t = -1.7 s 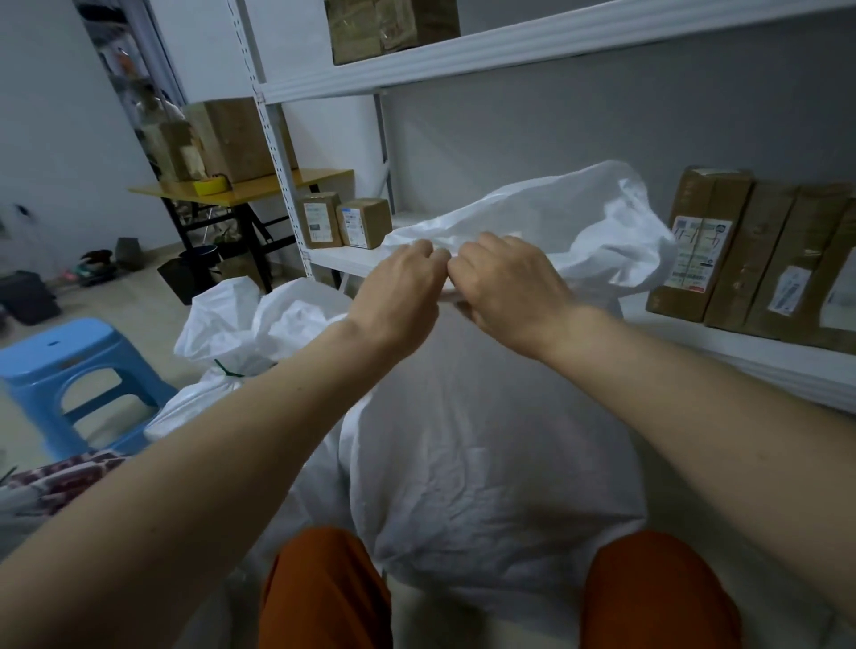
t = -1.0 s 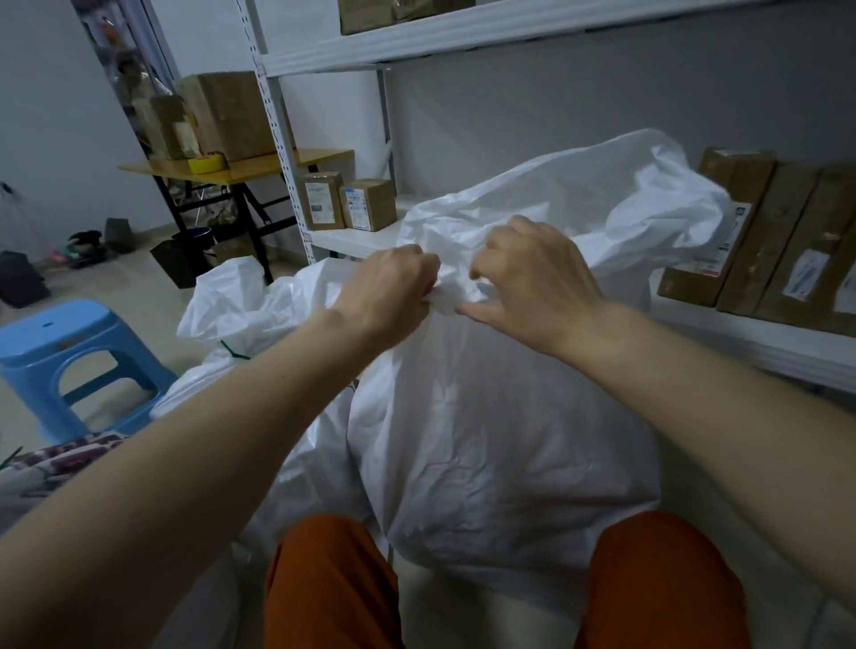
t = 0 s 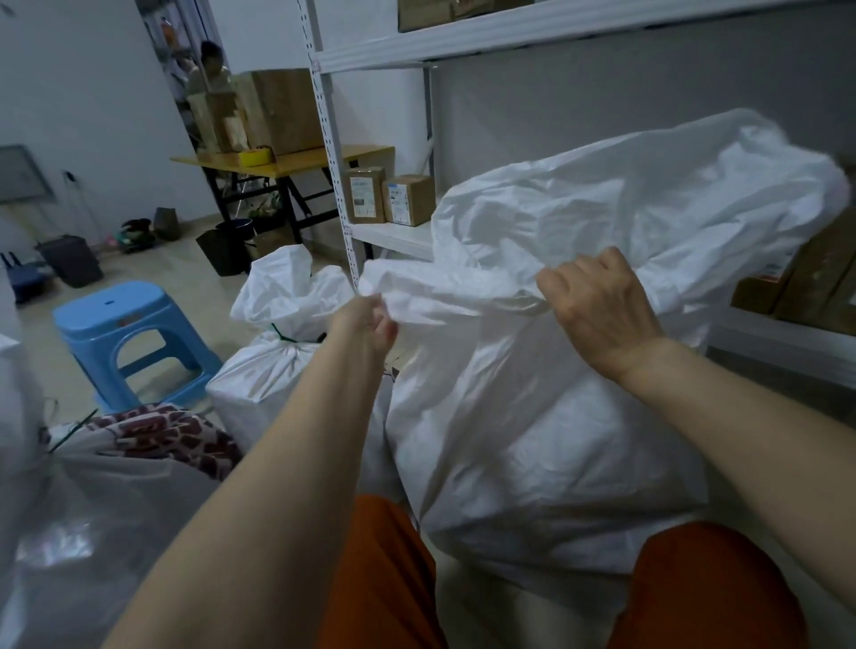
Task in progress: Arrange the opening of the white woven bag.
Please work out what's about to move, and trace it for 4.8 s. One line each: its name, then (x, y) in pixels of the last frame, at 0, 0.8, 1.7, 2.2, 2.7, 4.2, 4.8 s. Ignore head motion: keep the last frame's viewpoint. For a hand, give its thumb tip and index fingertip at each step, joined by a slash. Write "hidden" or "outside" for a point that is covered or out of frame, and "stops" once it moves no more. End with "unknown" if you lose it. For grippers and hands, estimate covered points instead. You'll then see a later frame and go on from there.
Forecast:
large white woven bag: (568, 355) (581, 373) (555, 370) (514, 376) (533, 361) (548, 347) (567, 363)
left hand: (377, 299)/(381, 300) (451, 292)/(461, 281) (385, 322)/(382, 312) (355, 320)/(354, 340) (420, 271)/(397, 304) (357, 289)/(357, 275) (413, 259)/(418, 256)
right hand: (590, 281)/(566, 290) (472, 300)/(495, 262) (446, 304)/(460, 318) (424, 315)/(416, 312) (400, 267)/(420, 264) (442, 255)/(463, 249) (459, 222)/(436, 204)

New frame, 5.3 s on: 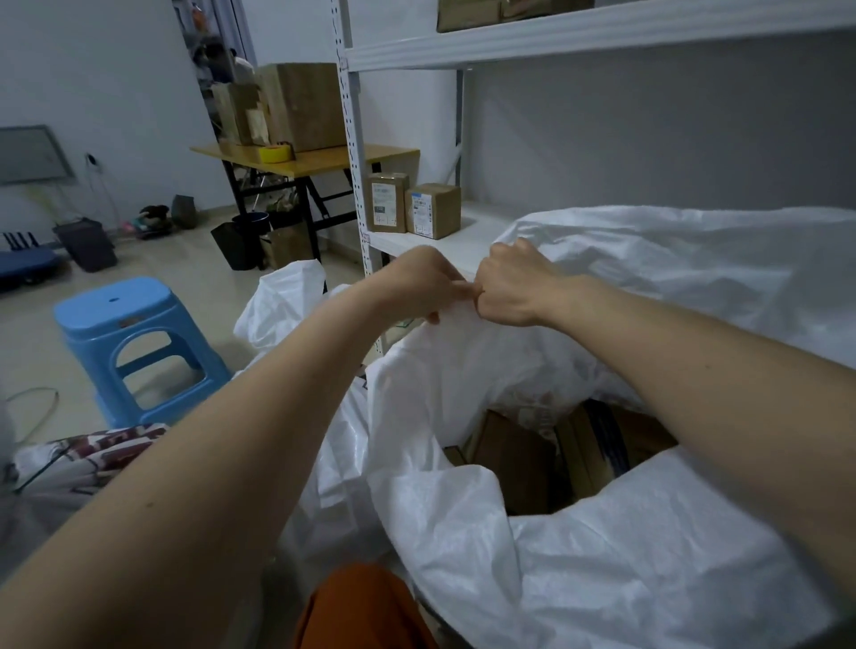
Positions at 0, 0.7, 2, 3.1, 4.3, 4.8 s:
large white woven bag: (602, 448) (597, 457) (596, 445) (609, 439) (641, 446) (700, 451)
left hand: (481, 288)/(472, 298) (394, 299)/(402, 310) (507, 255)/(500, 268) (522, 251)/(526, 229) (626, 243)/(640, 252) (589, 237)/(612, 247)
right hand: (480, 283)/(488, 295) (540, 232)/(544, 239) (540, 243)/(535, 251) (629, 265)/(638, 266) (810, 203)/(790, 190) (822, 243)/(845, 259)

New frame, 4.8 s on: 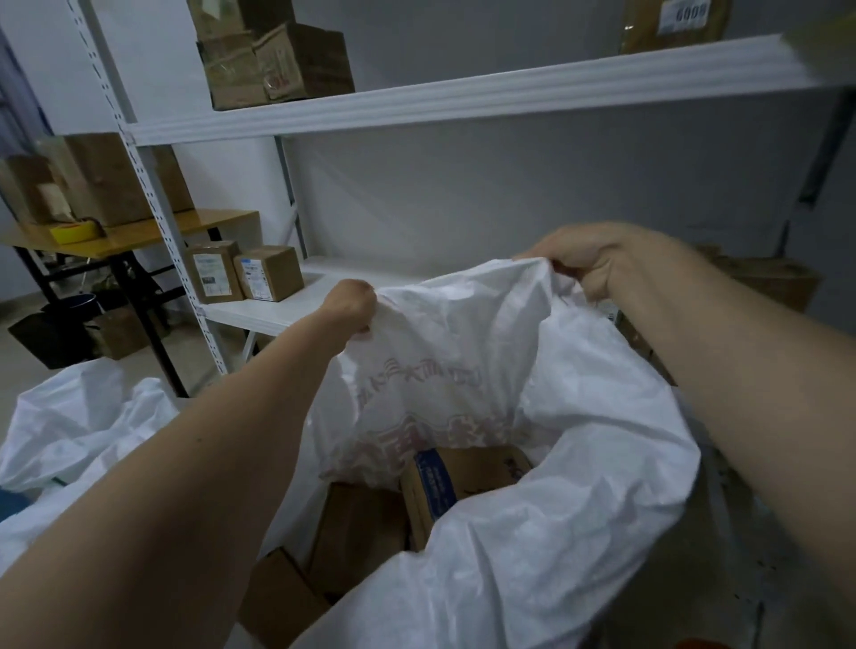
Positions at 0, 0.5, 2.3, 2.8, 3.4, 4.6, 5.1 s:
large white woven bag: (468, 482) (466, 486) (430, 495) (406, 526) (413, 531) (412, 524) (415, 535)
left hand: (358, 298)/(377, 305) (367, 289)/(365, 282) (508, 343)/(535, 269) (403, 330)/(420, 318) (468, 353)/(449, 327) (470, 347)/(480, 327) (419, 432)/(411, 366)
right hand: (507, 285)/(516, 299) (496, 295)/(504, 297) (552, 290)/(556, 284) (534, 289)/(524, 257) (535, 306)/(535, 315) (516, 381)/(510, 320) (514, 343)/(520, 342)

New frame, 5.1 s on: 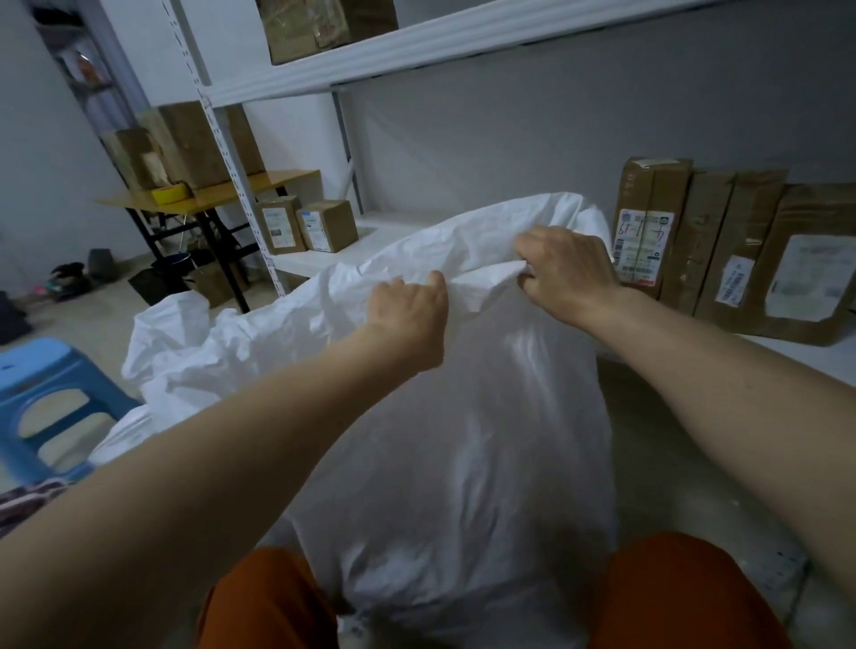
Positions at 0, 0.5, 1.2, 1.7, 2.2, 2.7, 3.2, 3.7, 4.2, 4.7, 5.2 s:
large white woven bag: (428, 428) (432, 426) (428, 424) (423, 428) (410, 434) (390, 447) (412, 440) (405, 433) (401, 436) (402, 440) (413, 457)
left hand: (435, 343)/(430, 285) (471, 320)/(448, 314) (407, 380)/(402, 355) (385, 430)/(375, 350) (324, 389)/(327, 391) (240, 411)/(236, 429) (230, 433)/(217, 432) (324, 395)/(335, 388) (328, 446)/(334, 393) (307, 450)/(319, 439) (244, 415)/(239, 427)
right hand: (530, 265)/(535, 265) (557, 267)/(561, 290) (514, 314)/(500, 320) (450, 345)/(441, 365) (391, 397)/(399, 378) (350, 383)/(355, 409) (436, 395)/(433, 429) (427, 390)/(426, 413) (394, 410)/(388, 408) (336, 492)/(359, 443) (398, 501)/(367, 493)

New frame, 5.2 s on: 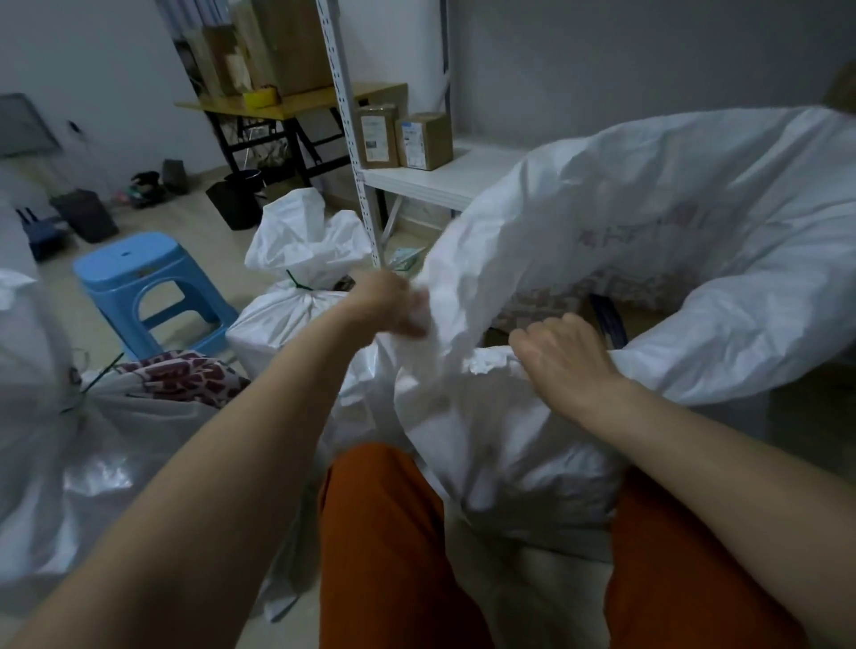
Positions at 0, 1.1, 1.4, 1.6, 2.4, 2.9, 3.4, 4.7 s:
large white woven bag: (602, 348) (582, 347) (569, 358) (565, 360) (570, 352) (578, 345) (590, 347) (605, 352)
left hand: (422, 293)/(420, 303) (394, 325)/(384, 330) (377, 347)/(374, 366) (392, 250)/(391, 265) (469, 241)/(461, 255) (424, 260)/(433, 273) (516, 224)/(512, 239) (609, 179)/(596, 196)
right hand: (565, 392)/(546, 377) (447, 231)/(425, 232) (444, 249)/(469, 250) (449, 241)/(481, 236) (485, 233)/(493, 240) (534, 206)/(534, 216) (529, 204)/(537, 204) (621, 192)/(625, 199)

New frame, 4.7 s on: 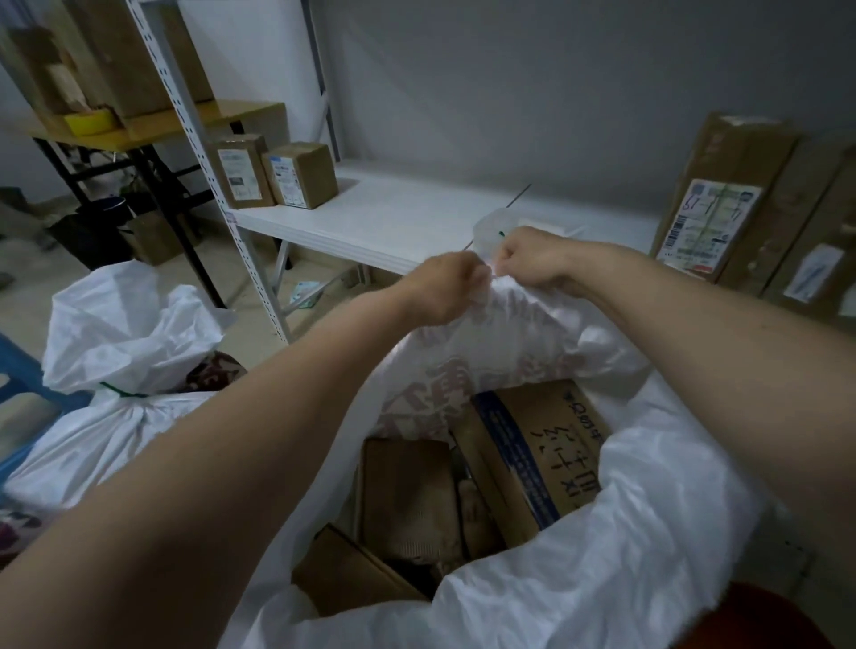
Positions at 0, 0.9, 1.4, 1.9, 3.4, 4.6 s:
large white woven bag: (502, 482) (512, 481) (525, 481) (539, 494) (507, 495) (463, 533)
left hand: (482, 264)/(474, 278) (480, 278)/(479, 286) (462, 277)/(448, 281) (613, 285)/(591, 288) (542, 351)/(541, 332) (537, 527)/(542, 549)
right hand: (501, 272)/(505, 283) (552, 264)/(573, 261) (648, 282)/(644, 294) (648, 280)/(683, 294) (725, 318)/(726, 307) (661, 502)/(656, 449)

